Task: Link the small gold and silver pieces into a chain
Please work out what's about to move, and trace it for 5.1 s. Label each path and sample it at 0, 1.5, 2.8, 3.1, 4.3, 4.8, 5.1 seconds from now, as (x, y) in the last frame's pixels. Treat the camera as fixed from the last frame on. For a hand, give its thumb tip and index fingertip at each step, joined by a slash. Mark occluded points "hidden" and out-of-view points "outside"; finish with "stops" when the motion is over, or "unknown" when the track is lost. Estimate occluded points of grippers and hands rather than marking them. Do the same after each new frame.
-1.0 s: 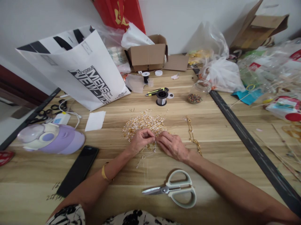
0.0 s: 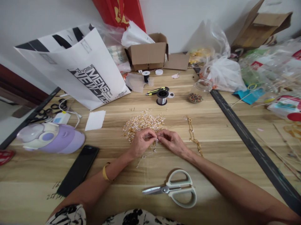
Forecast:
thin gold and silver beaded chain: (149, 154) (148, 154) (147, 154) (147, 154) (148, 152) (150, 154) (155, 154)
left hand: (157, 138)/(157, 139) (156, 134)/(151, 134) (157, 137)/(155, 135) (155, 133)/(156, 134) (156, 138)/(156, 139) (161, 145)/(162, 142) (159, 154)/(161, 152)
right hand: (158, 138)/(157, 139) (163, 140)/(163, 142) (158, 140)/(157, 141) (157, 138)/(158, 140) (158, 145)/(158, 141) (162, 143)/(163, 144) (167, 141)/(167, 143)

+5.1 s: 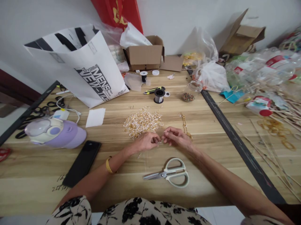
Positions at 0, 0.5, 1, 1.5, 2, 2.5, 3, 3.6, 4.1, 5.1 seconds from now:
thin gold and silver beaded chain: (154, 146) (158, 141) (150, 147) (148, 145) (147, 145) (144, 147) (141, 150) (137, 153) stops
scissors with pale green handles: (168, 174) (168, 174) (168, 174) (168, 174) (168, 174) (168, 174) (168, 174) (168, 174) (167, 175) (174, 160)
left hand: (158, 146)/(159, 144) (159, 146)/(158, 145) (147, 149)/(148, 148) (139, 149)/(138, 152) (137, 150)/(137, 152) (134, 150)/(133, 154) (132, 154)/(128, 158) (127, 153)/(123, 158) (154, 148)/(152, 147) (153, 142)/(152, 144)
right hand: (165, 133)/(164, 136) (168, 133)/(168, 132) (166, 136)/(167, 137) (164, 139)/(166, 140) (163, 140)/(165, 141) (167, 137)/(166, 140) (168, 139)/(167, 140) (170, 168)/(169, 168) (175, 175)/(166, 173) (180, 166)/(171, 156)

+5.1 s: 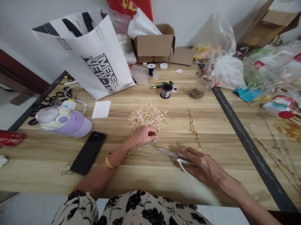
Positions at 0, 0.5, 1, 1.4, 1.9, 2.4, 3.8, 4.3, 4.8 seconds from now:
scissors with pale green handles: (178, 157) (175, 152) (172, 151) (171, 151) (173, 151) (177, 153) (174, 152) (171, 150) (170, 150)
right hand: (184, 163)/(175, 152) (178, 159)/(171, 148) (174, 157)/(168, 149) (172, 157)/(167, 148) (173, 157)/(168, 149) (179, 159)/(172, 149) (177, 158)/(170, 147) (175, 153)/(167, 144) (173, 154)/(166, 145)

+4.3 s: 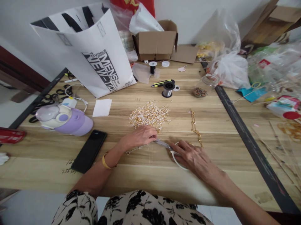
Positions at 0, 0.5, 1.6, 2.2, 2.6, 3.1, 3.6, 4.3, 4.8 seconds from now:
thin gold and silver beaded chain: (141, 148) (140, 147) (140, 148) (140, 148) (140, 148) (148, 145) (154, 144) (155, 146) (146, 147)
scissors with pale green handles: (172, 150) (171, 150) (175, 170) stops
left hand: (157, 138)/(154, 142) (156, 139)/(154, 142) (171, 156)/(168, 159) (141, 124)/(140, 128) (130, 121)/(132, 120) (146, 147)/(143, 147) (146, 147)/(145, 149) (149, 151)/(152, 150) (150, 143)/(152, 147)
right hand: (176, 153)/(169, 144) (175, 154)/(168, 145) (183, 173)/(172, 167) (178, 172)/(178, 172) (166, 142)/(161, 142) (163, 140)/(161, 140) (170, 142)/(169, 144) (163, 142)/(160, 143) (150, 137)/(149, 139)

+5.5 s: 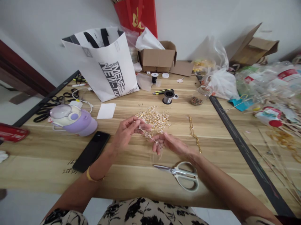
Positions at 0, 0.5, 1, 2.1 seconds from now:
thin gold and silver beaded chain: (150, 137) (151, 138) (151, 138) (147, 144)
left hand: (142, 121)/(144, 123) (138, 127)/(140, 127) (139, 129)/(141, 130) (130, 140)/(127, 142)
right hand: (163, 132)/(151, 143) (165, 138)/(160, 145) (167, 144)/(163, 143) (165, 146)/(163, 148)

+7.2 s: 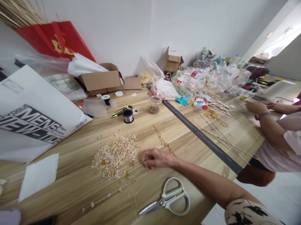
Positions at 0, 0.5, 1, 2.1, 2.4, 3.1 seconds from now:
right hand: (146, 165)/(145, 165) (146, 166)/(145, 166) (144, 166)/(145, 165) (137, 177)/(139, 174) (138, 175)/(140, 175) (139, 159)/(138, 162)

